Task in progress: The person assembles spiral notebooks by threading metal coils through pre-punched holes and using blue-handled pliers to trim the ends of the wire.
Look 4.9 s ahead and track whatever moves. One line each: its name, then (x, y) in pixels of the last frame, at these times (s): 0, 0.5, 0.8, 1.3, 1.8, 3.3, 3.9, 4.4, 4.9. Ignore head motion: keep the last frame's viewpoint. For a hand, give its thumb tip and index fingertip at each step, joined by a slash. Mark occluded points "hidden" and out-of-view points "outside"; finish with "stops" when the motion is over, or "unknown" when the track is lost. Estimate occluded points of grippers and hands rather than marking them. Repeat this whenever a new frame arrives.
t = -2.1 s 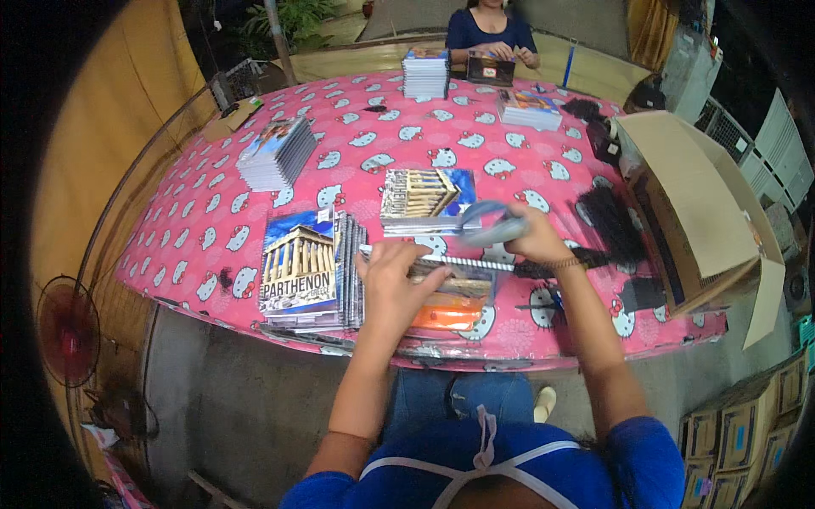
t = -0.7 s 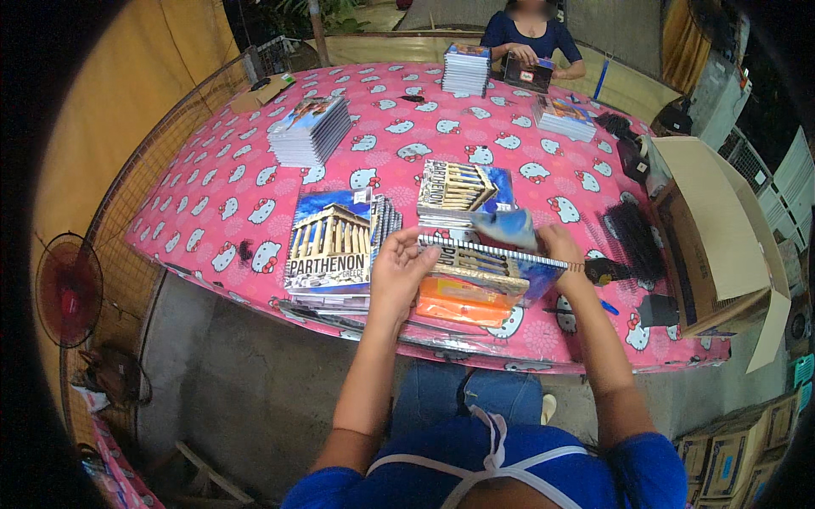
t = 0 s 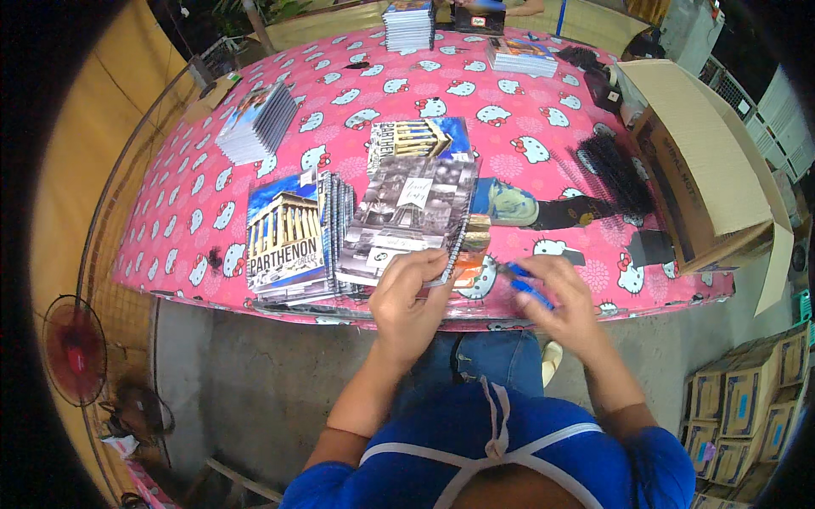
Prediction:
blue camouflage slipper: (504, 204) (504, 204) (504, 204) (504, 204) (504, 204) (504, 204) (504, 204) (484, 194) (582, 179)
blue-handled pliers: (525, 284) (483, 301) (547, 231) (577, 251) stops
Parthenon notebook: (410, 219) (415, 219) (342, 187) (295, 242) (293, 227) (283, 231) stops
Parthenon notebook: (419, 140) (419, 140) (419, 140) (419, 140) (430, 125) (432, 205) (422, 210) (421, 221) (444, 233)
black spiral coil: (462, 223) (466, 220) (339, 158) hidden hidden hidden hidden hidden hidden
black spiral coil: hidden hidden hidden hidden hidden (558, 213) (558, 218) (553, 230) (553, 230)
left hand: (451, 273)/(443, 260) (431, 273)/(434, 265) (267, 214)/(252, 211) (301, 172)/(281, 140) (320, 219)/(293, 184) (492, 229)/(485, 213) (493, 229)/(485, 212) (489, 242)/(479, 221) (479, 238)/(458, 217)
right hand: (521, 302)/(523, 260) (494, 286)/(468, 301) (539, 249)/(543, 222) (483, 150)/(496, 144) (491, 138)/(504, 128) (530, 226)/(527, 207) (523, 228)/(522, 212) (508, 217)/(507, 192) (530, 210)/(524, 175)

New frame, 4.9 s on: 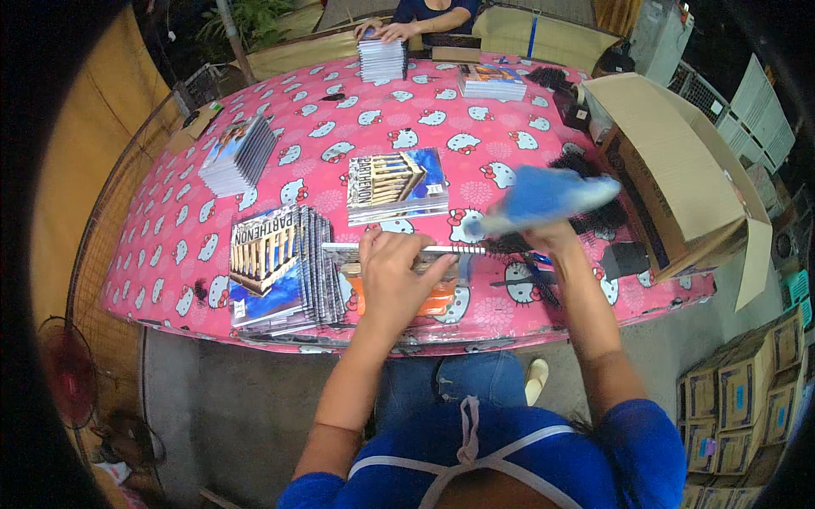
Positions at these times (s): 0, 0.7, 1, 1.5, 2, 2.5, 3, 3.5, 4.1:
blue camouflage slipper: (545, 200) (495, 184) (413, 208) (424, 207) (456, 228) stops
blue-handled pliers: (537, 272) (537, 272) (537, 272) (537, 272) (543, 271) (465, 324) (444, 312) (515, 272) (542, 281)
Parthenon notebook: (407, 261) (416, 256) (420, 258) (425, 255) (308, 200) (382, 258) (383, 257) (270, 236) (269, 256)
black spiral coil: (503, 252) (441, 238) (419, 239) (409, 238) (284, 169) (430, 257) (430, 254) hidden hidden
left hand: (451, 262)/(430, 243) (396, 249)/(368, 233) (377, 250)/(351, 228) (357, 248)/(345, 228) (329, 311)/(298, 319) (430, 300)/(420, 290) (417, 304)/(415, 290) (217, 282)/(215, 293) (228, 280)/(208, 269)
right hand: (501, 232)/(494, 199) (458, 224)/(443, 192) (437, 222)/(418, 195) (443, 228)/(438, 199) (540, 284)/(554, 256) (474, 334)/(477, 298) (461, 335)/(462, 297) (522, 287)/(532, 264) (443, 181)/(463, 179)

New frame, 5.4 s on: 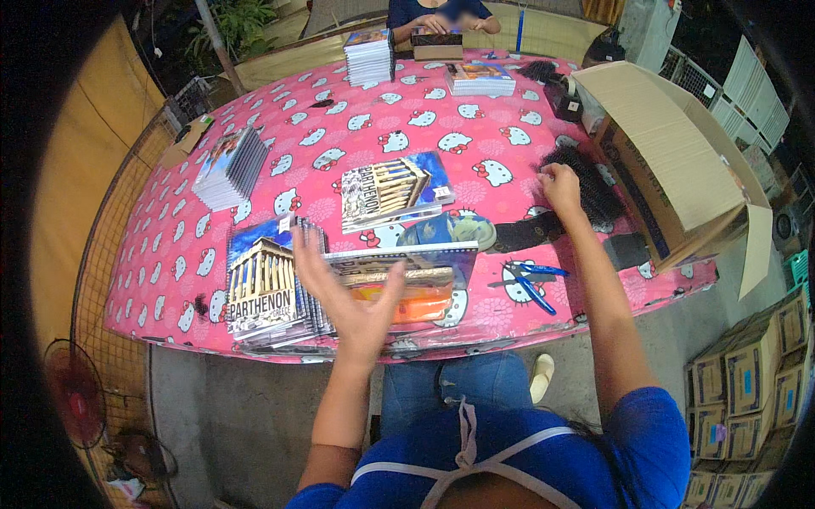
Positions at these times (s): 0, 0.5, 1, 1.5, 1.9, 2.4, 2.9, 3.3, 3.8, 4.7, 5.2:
blue camouflage slipper: (448, 233) (448, 233) (448, 233) (448, 233) (450, 215) (466, 205) (474, 196) (411, 217) (383, 206) (431, 232) (431, 232)
blue-handled pliers: (535, 281) (535, 281) (535, 281) (535, 281) (535, 281) (535, 281) (535, 281) hidden hidden (514, 279) (443, 332)
Parthenon notebook: (407, 267) (378, 272) (373, 274) (369, 276) (368, 275) (410, 268) (406, 271) (410, 269) (408, 262) (368, 268) (372, 265)
black spiral coil: hidden (536, 194) (513, 251) (493, 255) (488, 255) (488, 255) (488, 255) (407, 259) (385, 257) (400, 276) (410, 273)
left hand: (393, 267)/(315, 230) (450, 260)/(441, 236) (454, 260)/(446, 249) (448, 267)/(436, 252) (452, 268)/(432, 254) (430, 268)/(404, 237) (404, 267)/(379, 254) (380, 266)/(351, 249) (348, 267)/(328, 242) (413, 308)/(401, 301) (405, 321)/(407, 311)
right hand: (536, 178)/(540, 171) (513, 200)/(511, 189) (489, 254)/(484, 242) (472, 248)/(467, 237) (472, 227)/(470, 206) (488, 229)/(469, 192) (461, 231)/(445, 201) (431, 241)/(411, 201) (404, 233)/(384, 204) (516, 288)/(521, 261) (445, 344)/(433, 322)

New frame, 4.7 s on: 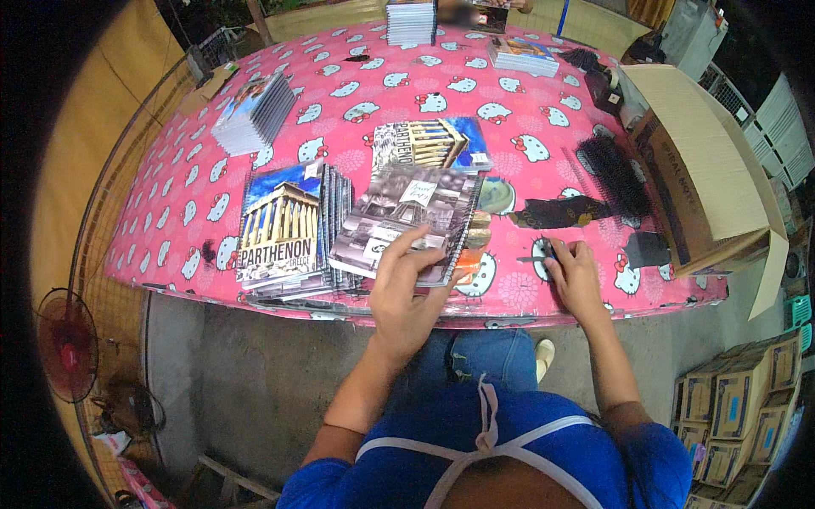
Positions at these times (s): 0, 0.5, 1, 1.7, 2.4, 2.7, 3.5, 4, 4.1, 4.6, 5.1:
blue camouflage slipper: (495, 195) (495, 195) (495, 195) (495, 195) (495, 195) (495, 195) (495, 195) (495, 195) (495, 195) (495, 195) (608, 180)
blue-handled pliers: (550, 256) (488, 297) (544, 252) (553, 253) (566, 255) stops
Parthenon notebook: (410, 220) (413, 218) (284, 179) (293, 222) (282, 221) stops
Parthenon notebook: (429, 143) (429, 143) (429, 143) (436, 143) (451, 198) (433, 229) (416, 221) (392, 227) (394, 226) (396, 233) (403, 225)
black spiral coil: (466, 227) (475, 225) (258, 143) hidden hidden hidden hidden hidden hidden hidden hidden
black spiral coil: hidden hidden hidden hidden hidden hidden (551, 218) (535, 224) (538, 226) (545, 232) (545, 232)
left hand: (453, 268)/(443, 259) (441, 281)/(446, 271) (164, 196)/(147, 189) (293, 199)/(279, 175) (398, 212)/(374, 173) (414, 237)/(353, 195) (501, 223)/(493, 212) (481, 229)/(469, 214) (486, 232)/(473, 217) (487, 239)/(479, 221) (492, 238)/(473, 223)
right hand: (546, 267)/(554, 241) (480, 311)/(469, 287) (535, 254)/(545, 234) (488, 148)/(506, 139) (496, 239)/(505, 202) (487, 263)/(499, 214) (536, 224)/(532, 205) (510, 231)/(515, 212) (511, 234)/(517, 216) (514, 212)/(510, 191) (531, 200)/(530, 181)

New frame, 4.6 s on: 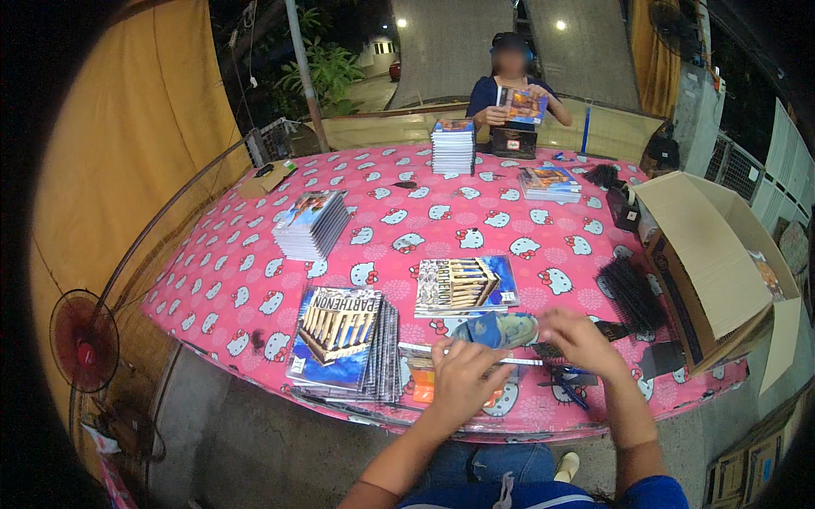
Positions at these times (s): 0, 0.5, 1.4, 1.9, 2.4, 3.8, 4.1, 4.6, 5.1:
blue camouflage slipper: (498, 331) (616, 313) (517, 299) (496, 291) (497, 314) (517, 334) stops
blue-handled pliers: (572, 383) (572, 383) (572, 383) hidden hidden (519, 397) (572, 384) stops
Parthenon notebook: (439, 361) (445, 356) (480, 360) (473, 358) (475, 356) (428, 322) (333, 327) (343, 330) (343, 330)
Parthenon notebook: (465, 284) (465, 284) (465, 284) (465, 284) (465, 284) (465, 284) (465, 284) (481, 274) (492, 329)
black spiral coil: (560, 365) (560, 365) (526, 345) (496, 340) (494, 338) (430, 317) hidden hidden hidden
left hand: (512, 368)/(507, 354) (517, 367)/(502, 355) (465, 350)/(446, 333) (433, 344)/(412, 316) (433, 338)/(426, 326) (395, 356)/(379, 363) (291, 346)/(284, 351) (373, 326)/(350, 309) (439, 335)/(427, 304)
right hand: (538, 345)/(536, 326) (554, 333)/(554, 315) (521, 330)/(513, 306) (492, 323)/(482, 296) (529, 332)/(524, 307) (529, 401)/(527, 382) (557, 351)/(568, 337) (524, 277)/(537, 269) (526, 364)/(531, 335)

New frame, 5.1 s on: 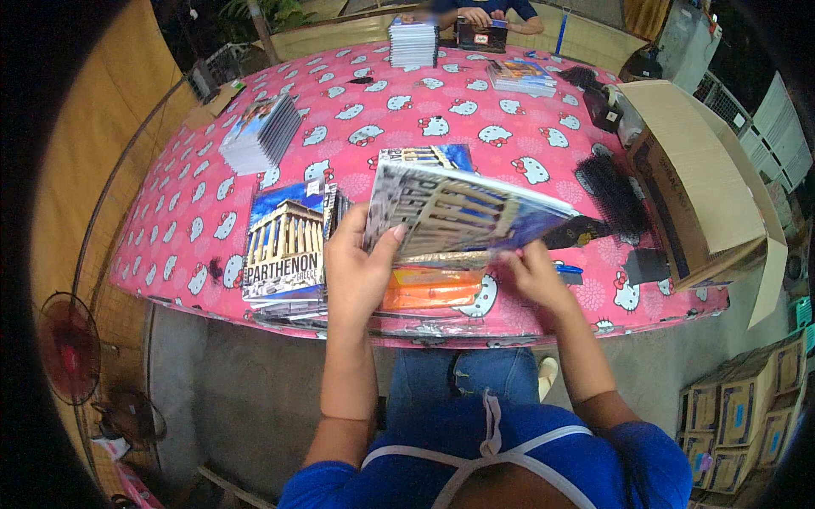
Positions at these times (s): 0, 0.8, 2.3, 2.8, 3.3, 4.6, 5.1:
blue camouflage slipper: (487, 223) (487, 223) (487, 223) (487, 223) (487, 223) (585, 209) (513, 212)
Parthenon notebook: (458, 214) (409, 246) (407, 246) (401, 246) (395, 244) (417, 249) (415, 252)
black spiral coil: hidden hidden (534, 242) (531, 247) (554, 253) (533, 250) hidden
left hand: (396, 227)/(378, 191) (493, 249)/(484, 237) (495, 248)/(487, 237) (481, 255)/(470, 238) (481, 256)/(471, 239) (479, 257)/(460, 238) (470, 254)/(452, 239)
right hand: (499, 258)/(502, 225) (577, 190)/(581, 184) (516, 244)/(509, 234) (515, 255)/(516, 237) (504, 254)/(509, 240) (528, 230)/(519, 201) (511, 233)/(498, 199)

